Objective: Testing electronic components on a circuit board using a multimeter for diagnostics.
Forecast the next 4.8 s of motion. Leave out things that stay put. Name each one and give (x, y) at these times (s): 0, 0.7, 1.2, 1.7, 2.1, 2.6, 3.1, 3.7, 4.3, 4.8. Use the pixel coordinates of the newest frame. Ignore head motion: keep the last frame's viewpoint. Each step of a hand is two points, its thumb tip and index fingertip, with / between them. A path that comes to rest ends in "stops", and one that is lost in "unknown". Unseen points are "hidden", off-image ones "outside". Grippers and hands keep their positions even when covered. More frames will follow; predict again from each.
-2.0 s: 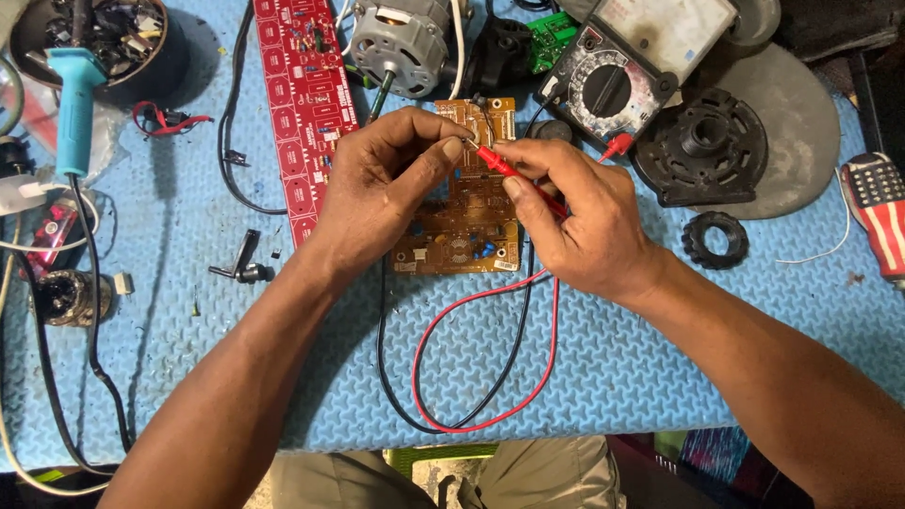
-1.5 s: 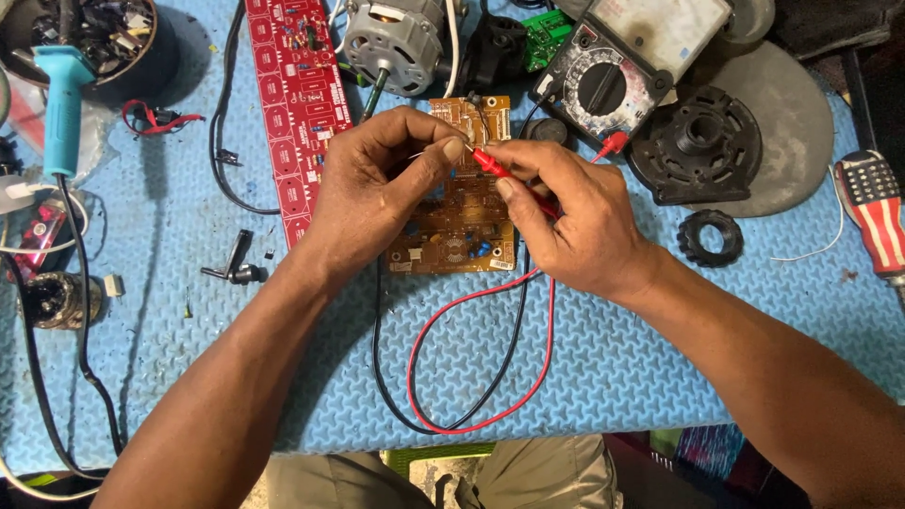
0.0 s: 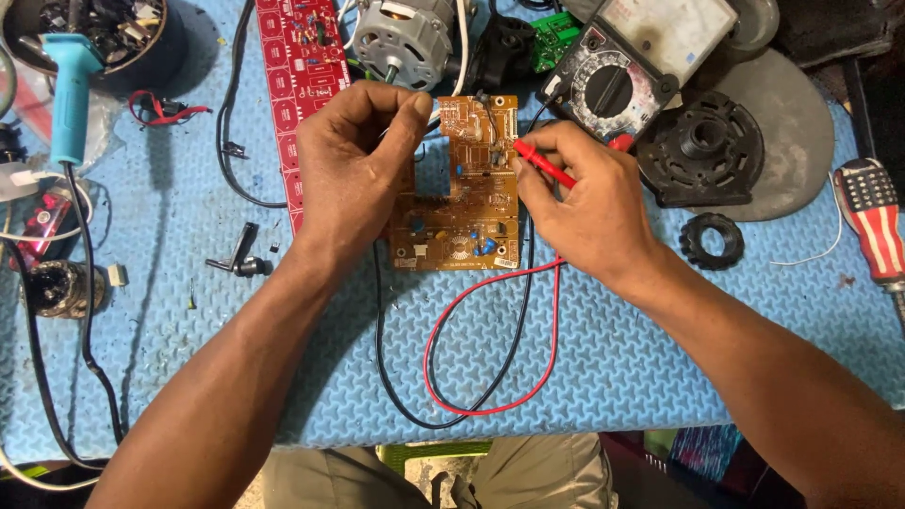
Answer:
red multimeter probe: (546, 165) (546, 162) (598, 118) (565, 137) (584, 128) (572, 177) (561, 187) (560, 188) (560, 187) (548, 173)
black multimeter probe: (407, 137) (405, 139) (407, 140) (409, 141) (411, 142) (444, 176) (451, 180) (452, 181) (454, 182) (441, 173)
brown circuit board: (465, 198) (464, 199) (486, 141) stops
left hand: (425, 101)/(424, 117) (428, 107)/(427, 123) (419, 102)/(418, 121) (426, 106)/(424, 127) (432, 114)/(447, 125) (487, 177)/(490, 172) (490, 181)/(494, 179) (495, 183)/(494, 183) (493, 185)/(495, 184) (485, 169)/(488, 165)
right hand: (520, 163)/(519, 149) (509, 175)/(516, 145) (547, 120)/(555, 114) (531, 134)/(532, 125) (546, 124)/(558, 98) (525, 163)/(524, 155) (509, 176)/(511, 166) (519, 180)/(517, 180) (518, 181)/(522, 181) (551, 175)/(511, 152)

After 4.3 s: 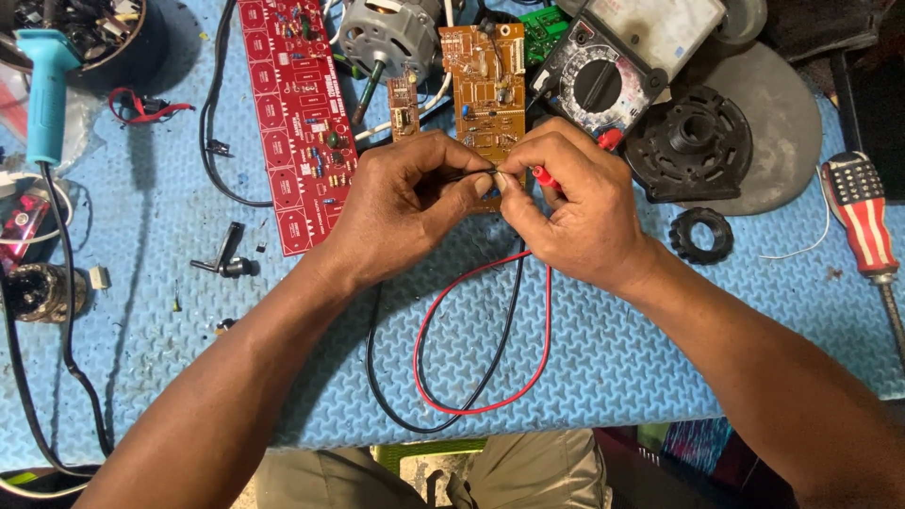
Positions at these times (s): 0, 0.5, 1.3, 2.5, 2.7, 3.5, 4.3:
red multimeter probe: (549, 181) (536, 166) (534, 184) stops
black multimeter probe: (443, 177) (429, 168) stops
tiny electronic component: (493, 171) (483, 152) stops
left hand: (482, 179)/(484, 178) (473, 163)/(477, 159) stops
right hand: (507, 175)/(511, 175) (539, 168)/(499, 145) (510, 174)/(493, 143) (514, 170)/(496, 141) stops

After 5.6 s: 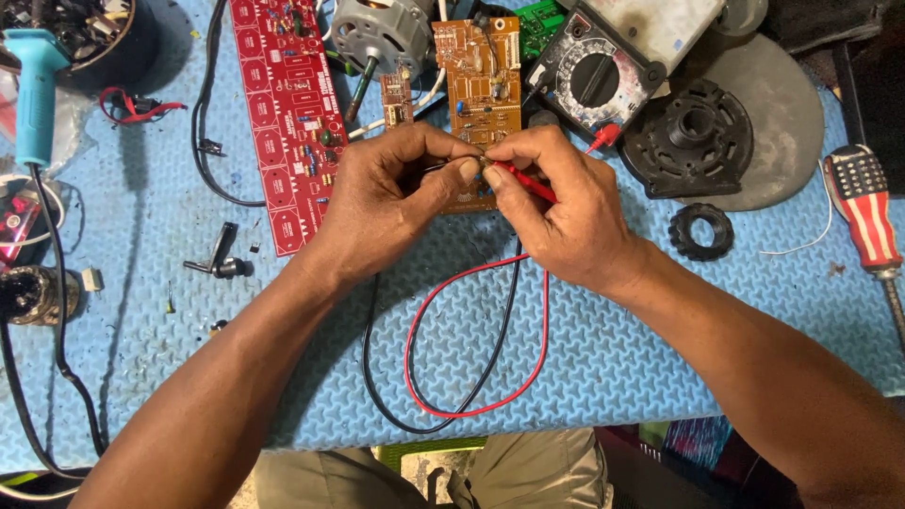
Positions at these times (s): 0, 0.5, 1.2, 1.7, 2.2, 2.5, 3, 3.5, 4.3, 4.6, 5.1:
red multimeter probe: (529, 182) (533, 186) (531, 190) (515, 208) (501, 223) (498, 227) (497, 229) (496, 229) (498, 228) (513, 211) (549, 199)
right hand: (494, 173)/(497, 154) (497, 171)/(500, 165) (494, 178)/(498, 170) (476, 209)/(478, 202) (465, 227)/(470, 221) (465, 230)/(468, 224) (465, 231)/(467, 225) (462, 231)/(467, 225) (465, 231)/(467, 225) (473, 210)/(478, 201) (503, 171)/(500, 138)

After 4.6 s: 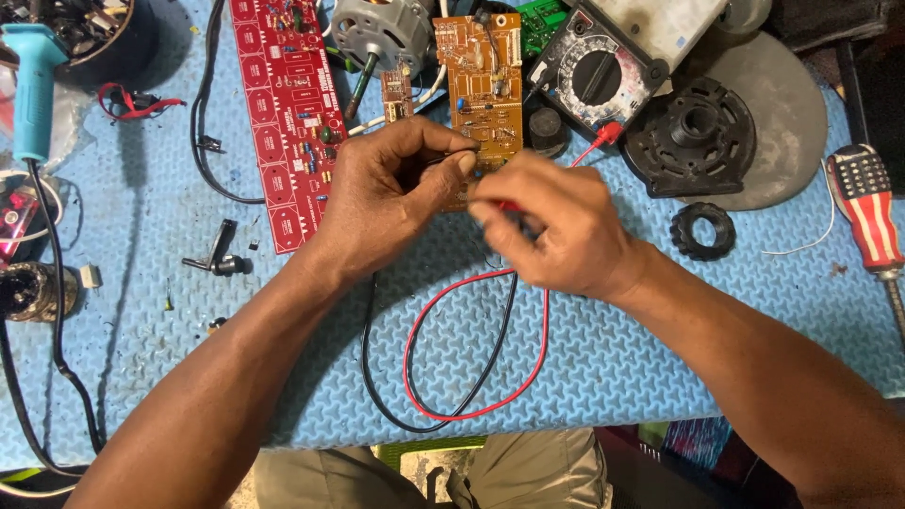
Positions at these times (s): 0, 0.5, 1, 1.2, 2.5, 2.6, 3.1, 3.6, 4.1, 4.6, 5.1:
red multimeter probe: (515, 209) (551, 197) (541, 192) (542, 190) (560, 185) (560, 186) (560, 187) (552, 180) (541, 252) (555, 214) (569, 203)
black multimeter probe: (417, 163) (423, 165) (427, 167) hidden hidden hidden hidden (409, 172) (321, 232) (186, 306) (200, 270)
left hand: (469, 159)/(470, 158) (473, 163)/(476, 160) (476, 167)/(482, 165) (477, 164)/(478, 169) (480, 170)/(483, 170) (481, 170)/(487, 166) (483, 168)/(481, 166) (459, 158)/(459, 140) (368, 210)/(366, 192) (212, 290)/(210, 272) (232, 292)/(241, 260)
right hand: (474, 208)/(479, 199) (504, 169)/(502, 135) (500, 175)/(499, 145) (501, 171)/(499, 151) (506, 158)/(506, 147) (506, 160)/(503, 149) (502, 161)/(499, 150) (502, 165)/(502, 132) (541, 256)/(535, 236) (542, 300)/(550, 277) (564, 312)/(549, 276)

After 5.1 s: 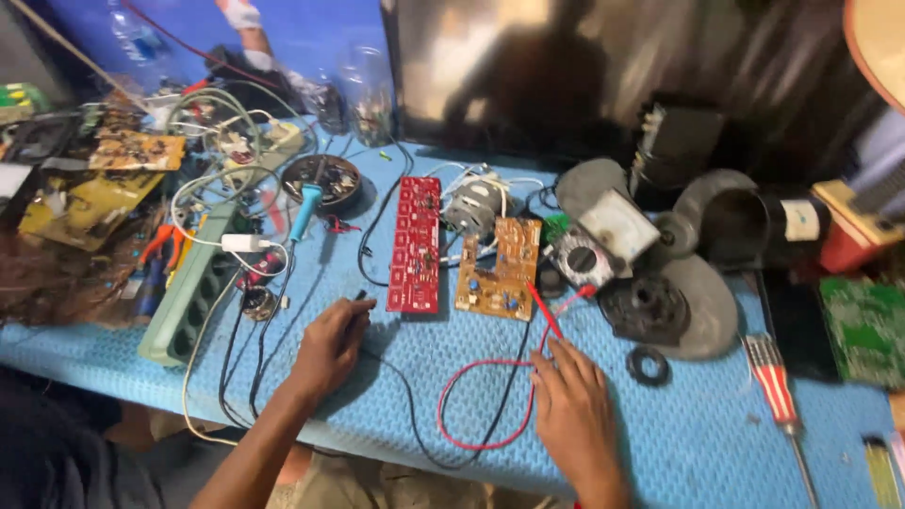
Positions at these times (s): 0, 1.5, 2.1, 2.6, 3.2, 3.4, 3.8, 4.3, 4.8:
black multimeter probe: (355, 304) (334, 305) (377, 248) hidden hidden hidden hidden hidden hidden
long red circuit board: (416, 243) (416, 243) (414, 239) (410, 236) (423, 223) (411, 234) (423, 236) (396, 256) (412, 260)
left hand: (363, 320)/(374, 305) (349, 299)/(354, 284) (391, 241)/(385, 243) (397, 242)/(397, 245) (405, 270)/(414, 267) (408, 281)/(414, 276) (413, 284)/(425, 283) (389, 261)/(391, 274) (393, 272)/(385, 270)
right hand: (537, 377)/(532, 354) (537, 367)/(516, 355) (532, 366)/(518, 356) (532, 364)/(521, 356) (470, 371)/(471, 350) (412, 374)/(425, 336) (383, 371)/(411, 325) (438, 351)/(460, 305) (453, 342)/(474, 303)

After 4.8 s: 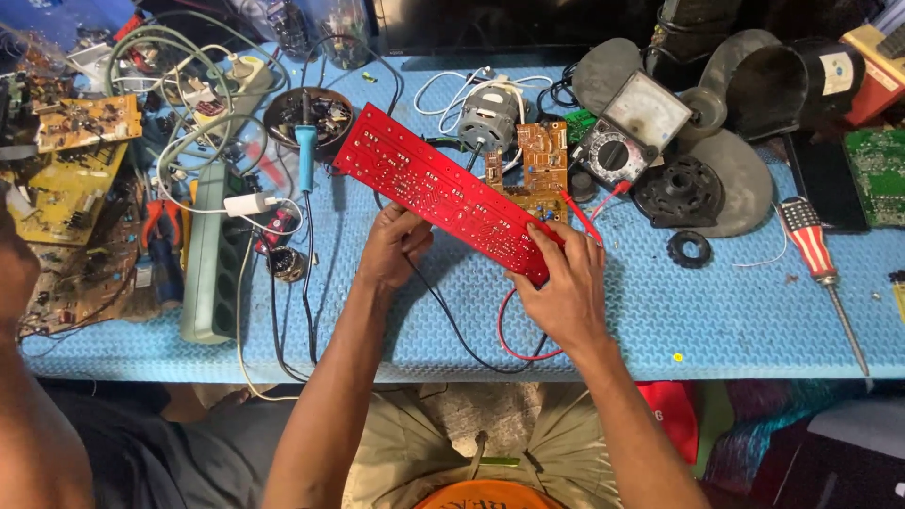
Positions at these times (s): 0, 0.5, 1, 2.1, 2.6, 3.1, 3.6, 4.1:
red multimeter probe: (581, 218) (581, 218) (581, 218) (581, 218) (575, 210) (533, 192) (481, 177) (475, 183)
long red circuit board: (448, 195) (451, 196) (450, 190) (438, 181) (431, 186) (431, 179) (432, 161) (434, 153)
left hand: (427, 211)/(418, 212) (430, 212)/(427, 212) (436, 210)/(433, 208) (423, 199)/(422, 199) (412, 193)/(413, 193) (409, 174)/(414, 176) (414, 159)/(418, 160) (417, 160)/(421, 158)
right hand: (509, 271)/(529, 227) (512, 269)/(535, 225) (514, 269)/(532, 224) (496, 271)/(522, 237) (570, 223)/(565, 208) (501, 202)/(505, 161) (454, 170)/(447, 159) (446, 172)/(445, 158)

